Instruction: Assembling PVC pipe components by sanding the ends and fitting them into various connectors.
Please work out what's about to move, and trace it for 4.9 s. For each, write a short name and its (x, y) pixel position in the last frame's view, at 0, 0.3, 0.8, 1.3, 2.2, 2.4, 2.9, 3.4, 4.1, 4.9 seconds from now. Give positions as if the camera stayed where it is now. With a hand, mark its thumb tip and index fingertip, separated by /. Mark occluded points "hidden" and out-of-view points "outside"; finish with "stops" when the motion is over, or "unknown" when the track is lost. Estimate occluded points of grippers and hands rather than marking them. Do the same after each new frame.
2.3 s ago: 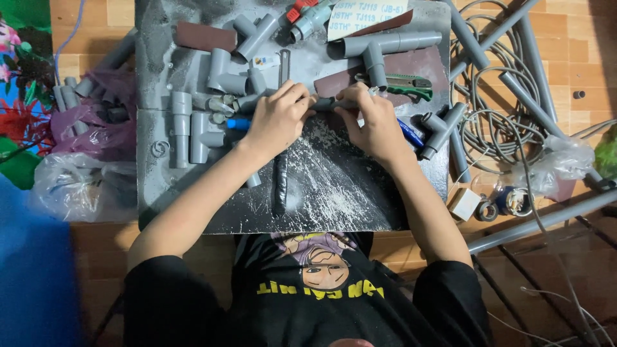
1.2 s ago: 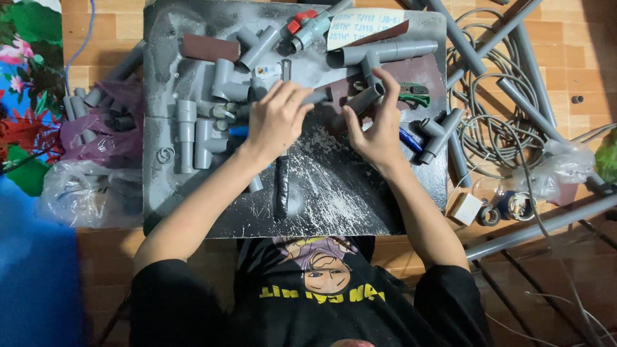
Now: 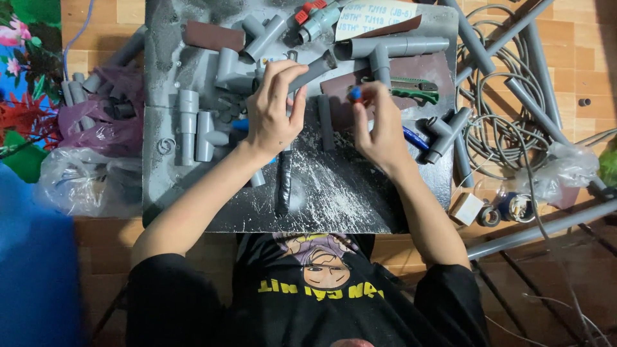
gray PVC pipe with flared end: (310, 73) (325, 89) (327, 93) (327, 97) (328, 96) (328, 96) (329, 95) (326, 88) (328, 98) (326, 87)
red and blue lighter: (356, 96) (357, 113) (361, 118) (359, 118) (359, 116) (358, 117) (358, 114) (362, 115) (357, 117) (362, 116)
left hand: (303, 85)/(304, 67) (317, 100)/(321, 87) (324, 97)/(331, 74) (326, 102)/(331, 81) (328, 101)/(333, 82) (327, 101)/(332, 81) (328, 100)/(332, 81) (324, 100)/(321, 78) (322, 98)/(325, 101) (322, 96)/(320, 82)
right hand: (356, 103)/(355, 93) (369, 100)/(348, 127) (365, 102)/(361, 131) (364, 102)/(358, 131) (366, 97)/(354, 129) (368, 96)/(356, 129) (368, 94)/(355, 128) (367, 96)/(360, 128) (360, 99)/(355, 128) (368, 95)/(358, 129)

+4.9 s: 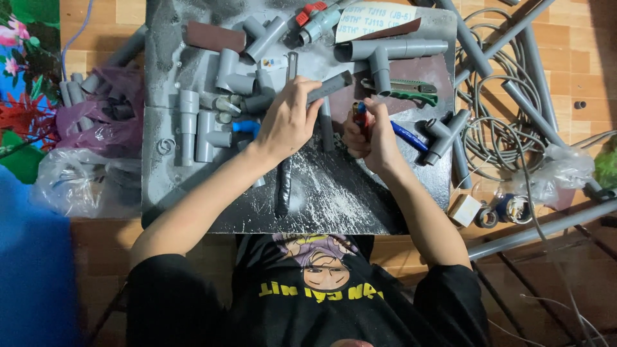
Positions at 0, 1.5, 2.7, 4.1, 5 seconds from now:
left hand: (322, 96)/(320, 83) (325, 98)/(325, 77) (329, 102)/(327, 96) (329, 101)/(326, 96) (326, 101)/(320, 105)

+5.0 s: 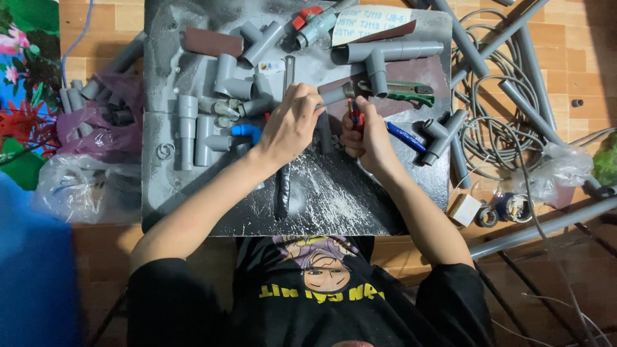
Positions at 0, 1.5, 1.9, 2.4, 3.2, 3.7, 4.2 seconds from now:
gray PVC pipe with flared end: (326, 97) (321, 87) (312, 79) (321, 98) (319, 108) stops
short narrow gray PVC pipe: (325, 131) (325, 131) (325, 131) (364, 104) (358, 100) (360, 104) (369, 104)
red and blue lighter: (356, 115) (367, 104) (355, 82) stops
left hand: (324, 103)/(319, 107) (318, 95)/(311, 92) (311, 90)/(304, 77) (321, 103)/(321, 92) (313, 104)/(317, 110) stops
right hand: (360, 95)/(351, 124) (367, 108)/(351, 110) (314, 137)/(338, 116) (363, 116)/(377, 105) (356, 97)/(363, 87) (346, 107)/(352, 97) (365, 95)/(368, 89)

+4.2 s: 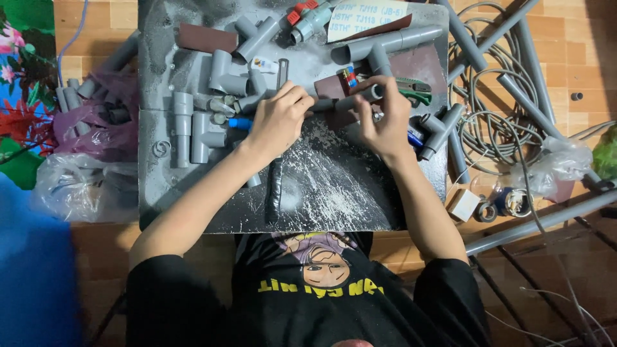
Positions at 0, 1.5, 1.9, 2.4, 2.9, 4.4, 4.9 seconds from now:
short narrow gray PVC pipe: (360, 97) (356, 95) (352, 96) (352, 96) (352, 99) (344, 91) (345, 95)
right hand: (359, 90)/(362, 83) (355, 91)/(360, 83) (345, 95)/(350, 86) (342, 95)/(347, 86) (343, 101)/(347, 90) (337, 94)/(345, 83) (336, 98)/(344, 88)

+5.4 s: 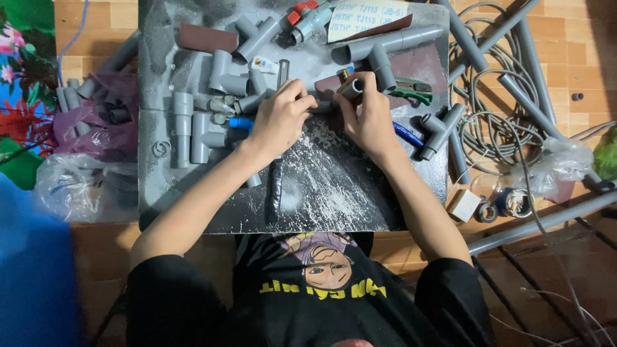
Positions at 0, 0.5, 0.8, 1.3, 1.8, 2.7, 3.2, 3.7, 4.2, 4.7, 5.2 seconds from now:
short narrow gray PVC pipe: (349, 92) (357, 97) (353, 100) (348, 102) (370, 92) (348, 89) (364, 91) (355, 98) (352, 101) (356, 93) (353, 91)
right hand: (338, 93)/(348, 81) (347, 94)/(355, 88) (342, 98)/(348, 91) (335, 104)/(344, 96) (364, 86)/(374, 77) (337, 93)/(345, 84) (359, 84)/(369, 75) (345, 98)/(354, 89) (340, 101)/(348, 94) (347, 93)/(357, 83) (341, 93)/(353, 83)

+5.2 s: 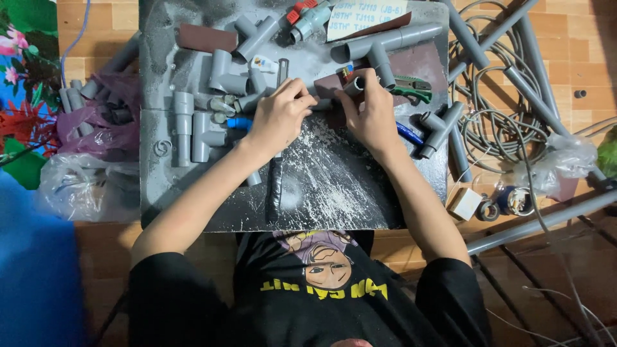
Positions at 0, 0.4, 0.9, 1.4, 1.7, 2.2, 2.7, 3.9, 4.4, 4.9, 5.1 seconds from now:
gray PVC pipe with flared end: (318, 103) (319, 102) (318, 104) (313, 96) (314, 93) (308, 86) (306, 83) (316, 104) (321, 105) (323, 140) (322, 137)
short narrow gray PVC pipe: (352, 89) (356, 96) (354, 100) (388, 84) (380, 89) (359, 83) (361, 86) (316, 146) (316, 146) hidden hidden
left hand: (308, 106)/(310, 104) (304, 107)/(307, 107) (306, 105)/(308, 106) (304, 97)/(314, 82) (302, 94)/(315, 83) (300, 91)/(303, 71) (300, 86)/(307, 67) (311, 108)/(317, 95) (321, 112)/(323, 96) (307, 140)/(323, 129) (306, 139)/(324, 121)
right hand: (340, 91)/(351, 81) (343, 97)/(352, 88) (342, 101)/(349, 94) (380, 80)/(394, 71) (373, 89)/(385, 76) (358, 94)/(361, 77) (357, 88)/(359, 80) (392, 67)/(393, 72) (395, 70)/(391, 86) (416, 80)/(416, 49) (427, 112)/(429, 81)

